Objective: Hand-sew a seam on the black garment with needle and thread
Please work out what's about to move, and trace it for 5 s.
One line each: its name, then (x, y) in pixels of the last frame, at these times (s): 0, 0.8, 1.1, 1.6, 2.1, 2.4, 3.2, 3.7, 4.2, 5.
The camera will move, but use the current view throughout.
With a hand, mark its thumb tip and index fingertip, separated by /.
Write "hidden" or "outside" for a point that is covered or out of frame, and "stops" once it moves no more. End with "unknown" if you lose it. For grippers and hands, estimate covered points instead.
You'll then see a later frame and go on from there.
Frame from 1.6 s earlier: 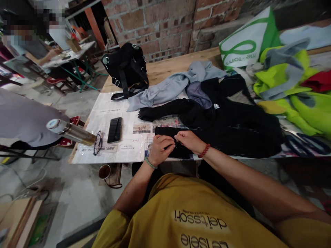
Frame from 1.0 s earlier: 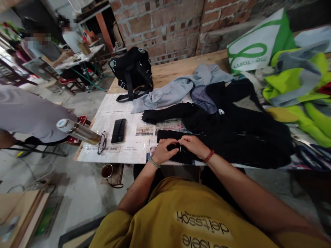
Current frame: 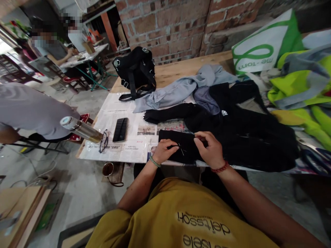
sewing needle with thread: (181, 149) (179, 148) (178, 147) (176, 149) (178, 148) (178, 146) (176, 148) (176, 147) (176, 145) (178, 136)
left hand: (178, 146)/(178, 148) (180, 149)/(179, 151) (179, 149)/(179, 150) (174, 145)/(180, 143) (176, 148)/(179, 149) (173, 143)/(176, 142) (176, 148)/(177, 152) (176, 148)/(175, 152) (175, 147)/(172, 154) (173, 144)/(176, 140)
right hand: (195, 140)/(194, 135) (181, 147)/(180, 149) (181, 149)/(177, 148) (180, 152)/(175, 152) (181, 152)/(177, 152) (182, 149)/(178, 149) (179, 148)/(177, 151) (178, 147)/(177, 145) (179, 144)/(179, 147) (179, 136)/(180, 138)

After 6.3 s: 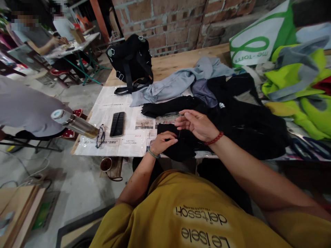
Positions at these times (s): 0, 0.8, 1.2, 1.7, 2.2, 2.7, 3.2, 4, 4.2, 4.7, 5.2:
sewing needle with thread: (179, 121) (200, 134) (182, 149) (178, 151) (177, 151) (180, 152) (178, 150) (181, 152) (180, 150) (178, 150) (178, 148)
left hand: (177, 140)/(177, 142) (172, 140)/(171, 141) (174, 149)/(172, 150) (174, 152)/(175, 151) (175, 153)/(177, 152) (178, 154)/(180, 154) (175, 150)/(177, 150) (178, 156)/(181, 156) (168, 151)/(169, 146) (172, 148)/(173, 147) (177, 151)/(180, 151)
right hand: (185, 113)/(180, 114) (211, 123)/(211, 123) (184, 160)/(179, 161) (181, 154)/(178, 158) (180, 154)/(178, 157) (180, 153)/(179, 158) (181, 153)/(179, 155) (182, 152)/(180, 155) (183, 153)/(180, 156) (182, 154)/(179, 157) (182, 151)/(179, 154)

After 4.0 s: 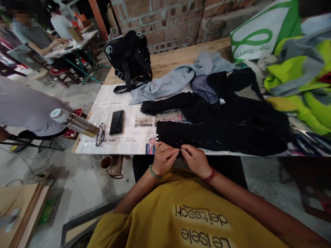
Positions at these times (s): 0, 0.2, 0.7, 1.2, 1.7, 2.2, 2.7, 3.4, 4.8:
sewing needle with thread: (180, 149) (179, 147) (177, 147) (177, 145) (177, 146) (175, 141) (176, 143) (177, 141) (180, 116)
left hand: (178, 153)/(180, 152) (167, 148)/(169, 143) (171, 145)/(172, 144) (176, 148)/(179, 148) (174, 146)/(177, 145) (173, 147)/(177, 145) (174, 147)/(177, 146) (172, 146)/(174, 146) (173, 119)/(176, 118)
right hand: (182, 149)/(179, 152) (182, 150)/(179, 153) (181, 151)/(179, 154) (181, 148)/(178, 151) (180, 150)/(179, 153) (187, 147)/(182, 146) (176, 141)/(175, 143) (179, 139)/(178, 134) (186, 116)/(185, 119)

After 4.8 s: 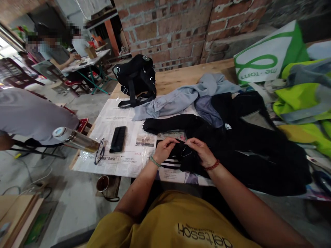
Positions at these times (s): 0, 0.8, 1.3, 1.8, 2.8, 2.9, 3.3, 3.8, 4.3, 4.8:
sewing needle with thread: (181, 141) (181, 147) (183, 147) (184, 148) (186, 146) (186, 146) (183, 145) (185, 144) (184, 145) (191, 146)
left hand: (174, 143)/(178, 142) (180, 152)/(182, 152) (181, 154)/(182, 155) (183, 154)/(183, 156) (181, 154)/(181, 156) (181, 154)/(181, 156) (182, 154)/(183, 156) (183, 155)/(183, 157) (183, 156)/(183, 159) (183, 157)/(183, 162)
right hand: (188, 143)/(187, 144) (182, 147)/(184, 147) (184, 144)/(186, 145) (185, 145)/(187, 146) (187, 141)/(189, 144) (187, 141)/(190, 143) (184, 145)/(185, 144) (187, 142)/(188, 144) (185, 142)/(186, 144) (193, 135)/(194, 136)

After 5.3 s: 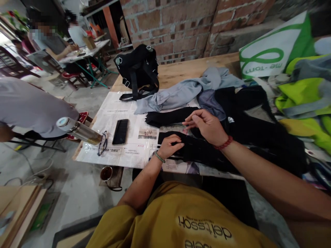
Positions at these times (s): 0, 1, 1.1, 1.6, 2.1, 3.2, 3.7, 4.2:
sewing needle with thread: (185, 127) (189, 126) (187, 128) (188, 135) (185, 138) (181, 137) hidden hidden
left hand: (184, 144)/(182, 145) (180, 141)/(179, 139) (180, 141)/(180, 141) (179, 141)/(182, 142) (182, 144)/(183, 140) (179, 141)/(179, 139) (179, 144)/(179, 143) (179, 146)/(181, 147)
right hand: (193, 116)/(191, 118) (193, 125)/(187, 125) (192, 129)/(187, 131) (192, 136)/(187, 139) (189, 139)/(185, 143) (187, 143)/(181, 144) (186, 144)/(182, 145) (189, 146)/(182, 145)

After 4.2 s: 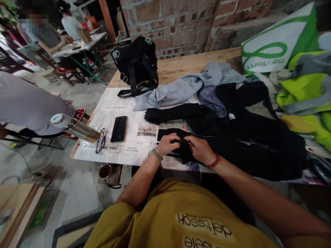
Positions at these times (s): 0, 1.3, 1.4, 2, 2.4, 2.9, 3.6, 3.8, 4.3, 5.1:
sewing needle with thread: hidden (182, 138) (182, 138) (182, 137) (185, 137) (188, 136) (186, 136) (184, 136) (182, 137) (181, 139)
left hand: (179, 143)/(182, 144) (179, 138)/(178, 137) (179, 138)/(179, 137) (180, 138)/(180, 138) (182, 140)/(182, 140) (183, 142)/(183, 142) (185, 143)/(186, 143) (185, 143)/(186, 143) (181, 138)/(182, 138) (180, 138)/(179, 138)
right hand: (190, 143)/(182, 142) (188, 142)/(182, 143) (189, 142)/(183, 143) (189, 142)/(181, 142) (189, 140)/(184, 141) (189, 140)/(190, 137) (185, 135)/(188, 139) (183, 135)/(188, 140) (182, 136)/(185, 142) (184, 148)/(182, 142)

